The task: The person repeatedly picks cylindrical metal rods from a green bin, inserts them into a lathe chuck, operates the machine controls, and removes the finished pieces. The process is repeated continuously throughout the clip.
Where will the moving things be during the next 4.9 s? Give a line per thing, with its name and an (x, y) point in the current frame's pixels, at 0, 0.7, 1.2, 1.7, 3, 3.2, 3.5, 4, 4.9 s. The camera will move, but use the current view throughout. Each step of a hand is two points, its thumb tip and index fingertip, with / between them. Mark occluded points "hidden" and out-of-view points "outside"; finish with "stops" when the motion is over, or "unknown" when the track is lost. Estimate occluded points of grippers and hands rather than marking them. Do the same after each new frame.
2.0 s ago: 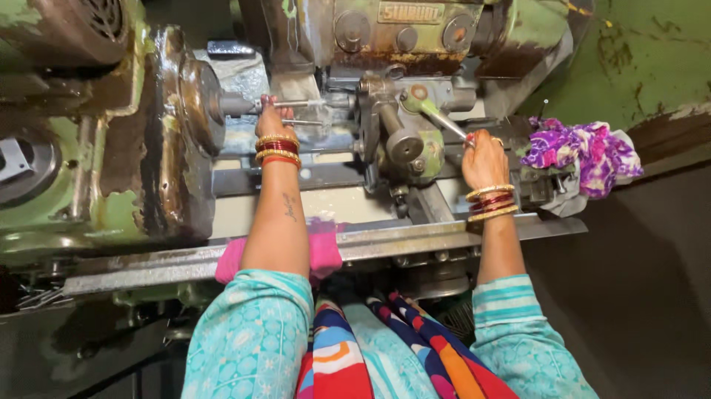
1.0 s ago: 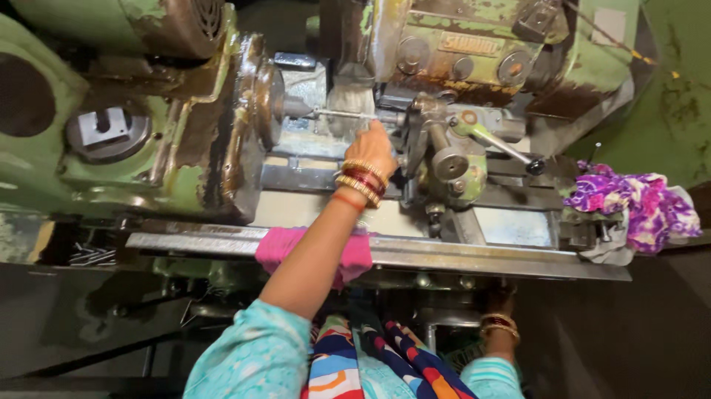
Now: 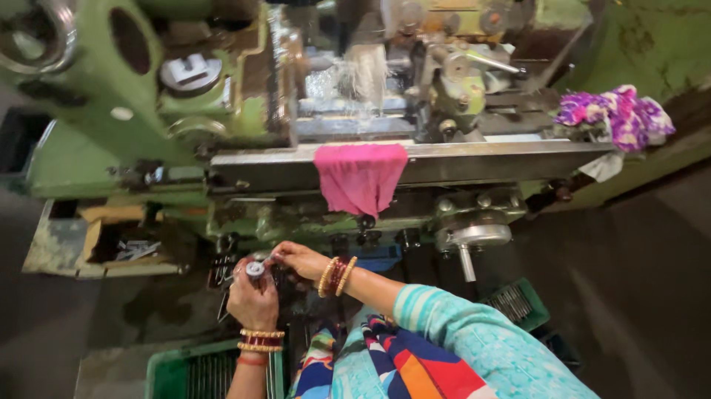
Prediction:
steel rod: (256, 277) (228, 320) (276, 310) (243, 350) hidden hidden hidden hidden hidden
steel rod: hidden hidden hidden hidden (180, 342) (116, 378) (256, 289) (287, 314) (252, 324)
metal ring clamp (lathe dog): (256, 268) (266, 307) (300, 233) (408, 194) (344, 218) (337, 227) (293, 243) (281, 270) (308, 320)
left hand: (268, 271)/(250, 263) (258, 308)/(250, 297) (285, 303)/(272, 305) (241, 347)/(242, 340) (187, 368)/(181, 356) (113, 367)/(120, 366) (260, 282)/(267, 274) (285, 279)/(278, 265) (315, 316)/(300, 326)
right hand: (276, 257)/(274, 264) (268, 291)/(270, 300) (322, 240)/(317, 234) (423, 198)/(424, 198) (356, 222)/(360, 224) (347, 229)/(349, 229) (312, 245)/(310, 256) (310, 259)/(305, 265) (314, 292)/(319, 318)

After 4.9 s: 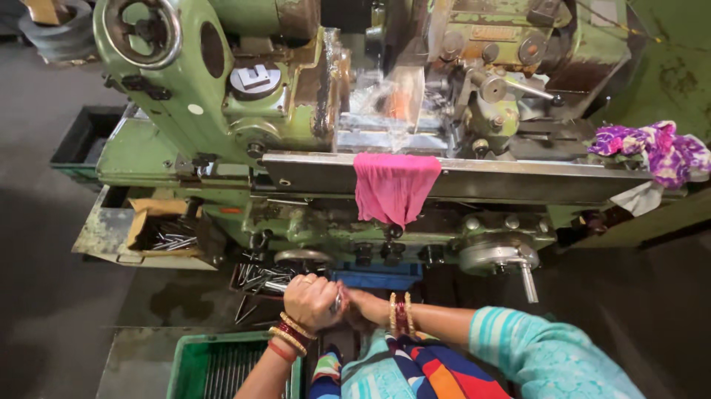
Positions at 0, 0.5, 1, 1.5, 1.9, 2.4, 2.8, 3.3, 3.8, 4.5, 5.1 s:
steel rod: (291, 289) (265, 346) (285, 329) (327, 292) (329, 292) (313, 292) (323, 270) (357, 250) (431, 194) (300, 295) (369, 207)
metal ring clamp (lathe dog): (337, 300) (266, 344) (286, 327) (327, 291) (328, 291) (312, 291) (323, 269) (357, 249) (431, 193) (300, 294) (369, 206)
left hand: (345, 290)/(332, 297) (279, 326)/(271, 344) (295, 301)/(287, 319) (335, 274)/(329, 292) (336, 273)/(329, 293) (323, 276)/(314, 294) (336, 255)/(325, 270) (372, 237)/(359, 249) (449, 184)/(434, 190) (316, 279)/(305, 293) (389, 194)/(373, 204)
right hand: (342, 281)/(345, 305) (437, 277)/(435, 283) (410, 268)/(410, 273) (400, 263)/(400, 269) (395, 266)/(394, 270) (394, 262)/(393, 266) (453, 218)/(449, 219) (513, 205)/(509, 206) (560, 179)/(558, 178) (500, 200)/(499, 197) (527, 158)/(528, 148)

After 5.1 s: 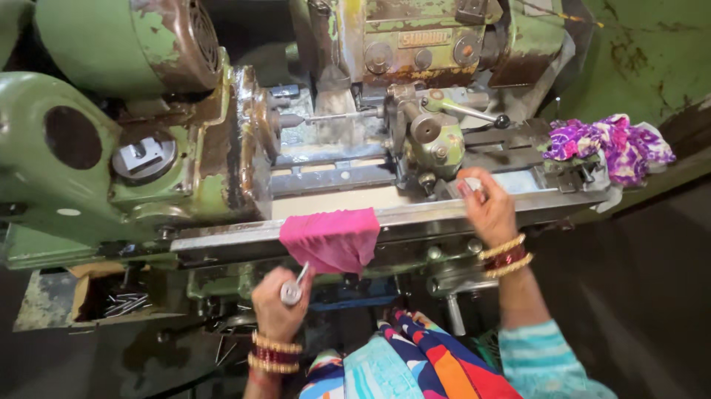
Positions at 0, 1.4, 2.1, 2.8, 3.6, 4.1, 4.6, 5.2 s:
steel rod: (331, 116) (348, 123) (347, 128) (340, 149) (337, 140) (299, 208) (239, 312) (246, 349)
steel rod: (290, 294) (351, 134) (351, 136) (334, 135) (331, 127) (334, 123) hidden hidden
metal ring clamp (lathe dog): (290, 293) (330, 111) (326, 115) (312, 127) (309, 121) (311, 127) hidden hidden
metal ring clamp (lathe dog): (308, 120) (308, 120) hidden hidden hidden hidden (211, 287) (228, 354)
left hand: (312, 272)/(294, 288) (334, 115)/(334, 117) (334, 117)/(338, 128) (315, 125)/(323, 128) (310, 124)/(316, 126) (379, 149)/(366, 137) (201, 292)/(214, 284) (246, 343)/(225, 339)
right hand: (465, 191)/(464, 178) (490, 132)/(488, 118) (490, 123)/(485, 130) (496, 123)/(497, 120) (591, 136)/(587, 122) (568, 228)/(567, 223) (395, 280)/(389, 279) (258, 318)/(260, 325)

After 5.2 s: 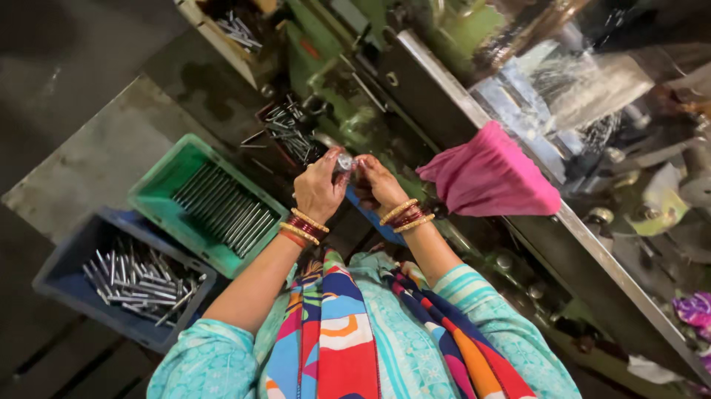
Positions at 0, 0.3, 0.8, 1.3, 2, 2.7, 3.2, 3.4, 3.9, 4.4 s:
steel rod: (337, 172) (339, 176) (343, 184) (280, 233) hidden hidden hidden hidden hidden hidden
steel rod: hidden hidden hidden hidden hidden (228, 203) (260, 171) (309, 160) (314, 199) (317, 176)
metal ring clamp (lathe dog): (344, 163) (326, 176) (348, 165) (442, 174) (450, 184) (421, 185) (373, 170) (340, 146) (325, 161) (351, 191)
left hand: (347, 168)/(339, 148) (327, 185)/(324, 168) (352, 182)/(338, 178) (298, 225)/(298, 240) (203, 270)/(195, 267) (226, 222)/(223, 214) (249, 151)/(257, 146) (308, 166)/(309, 144) (328, 167)/(329, 152) (368, 194)/(356, 180)
right hand: (363, 160)/(358, 166) (342, 175)/(341, 185) (374, 161)/(372, 161) (459, 185)/(459, 185) (468, 196)/(467, 195) (442, 188)/(439, 195) (388, 175)/(391, 183) (361, 158)/(355, 167) (352, 161)/(350, 163) (360, 188)/(357, 212)

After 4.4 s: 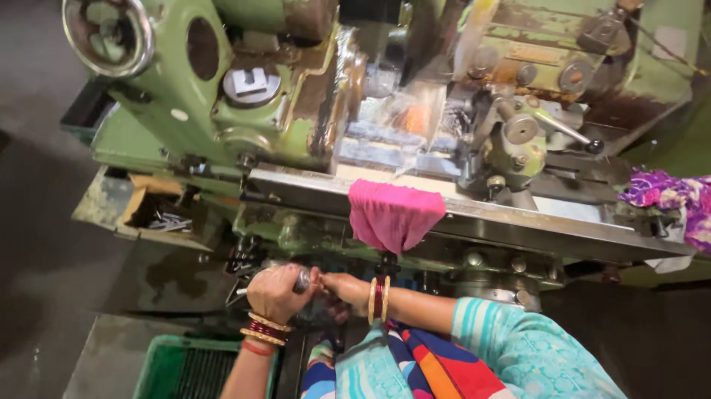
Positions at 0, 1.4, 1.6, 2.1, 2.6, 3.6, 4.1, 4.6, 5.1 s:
tailstock lever with black knob: (564, 130) (564, 130) (564, 130) (564, 130) (564, 130) (564, 130) (564, 130) (546, 151) (546, 152)
steel rod: hidden hidden hidden hidden hidden (460, 102) (460, 102) (421, 117) (432, 116)
steel rod: (267, 286) (262, 306) (260, 307) (260, 307) (263, 306) (289, 295) (402, 113) (423, 145) (422, 140)
metal ring clamp (lathe dog): (302, 279) (262, 305) (260, 306) (260, 306) (263, 305) (290, 294) (402, 112) stops
left hand: (315, 274)/(299, 269) (275, 283)/(267, 306) (275, 285)/(268, 308) (275, 285)/(268, 311) (277, 283)/(269, 307) (306, 277)/(294, 292) (431, 114)/(416, 127) (408, 120)/(407, 125) (410, 113)/(411, 117)
right hand: (314, 272)/(323, 292) (377, 283)/(377, 293) (381, 280)/(380, 289) (380, 284)/(380, 292) (380, 286)/(380, 293) (397, 277)/(394, 281) (597, 148)/(598, 143) (573, 173)/(573, 160) (568, 175)/(573, 159)

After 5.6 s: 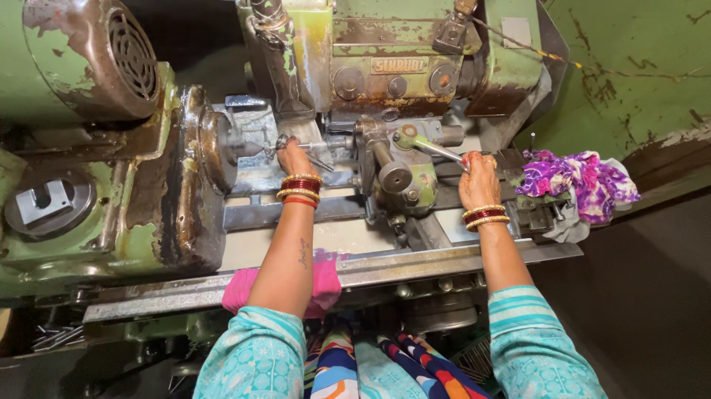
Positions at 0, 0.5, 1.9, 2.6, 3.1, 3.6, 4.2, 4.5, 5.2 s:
steel rod: (313, 145) (309, 145) (302, 148) (304, 175) (305, 164) (303, 158) (243, 208) (168, 269) outside
steel rod: (317, 161) (315, 159) (310, 161) (299, 160) (295, 149) (298, 142) (286, 148) (286, 148) hidden
metal ring clamp (lathe dog): (268, 147) (268, 147) (268, 147) hidden hidden hidden hidden (193, 238) outside
metal ring clamp (lathe dog): (282, 142) (282, 141) (282, 144) (274, 154) (269, 148) (268, 144) (256, 152) (256, 152) hidden
left hand: (294, 140)/(300, 145) (294, 136)/(296, 137) (295, 140)/(300, 145) (279, 147)/(289, 152) (276, 143)/(284, 145) (273, 139)/(280, 140) (326, 166)/(310, 158) (215, 246)/(183, 237) outside
right hand: (468, 174)/(467, 159) (469, 174)/(465, 159) (468, 173)/(465, 161) (471, 162)/(473, 157) (471, 158)/(472, 155) (481, 156)/(476, 148) (548, 274)/(546, 281) (473, 295)/(473, 291) (182, 392)/outside

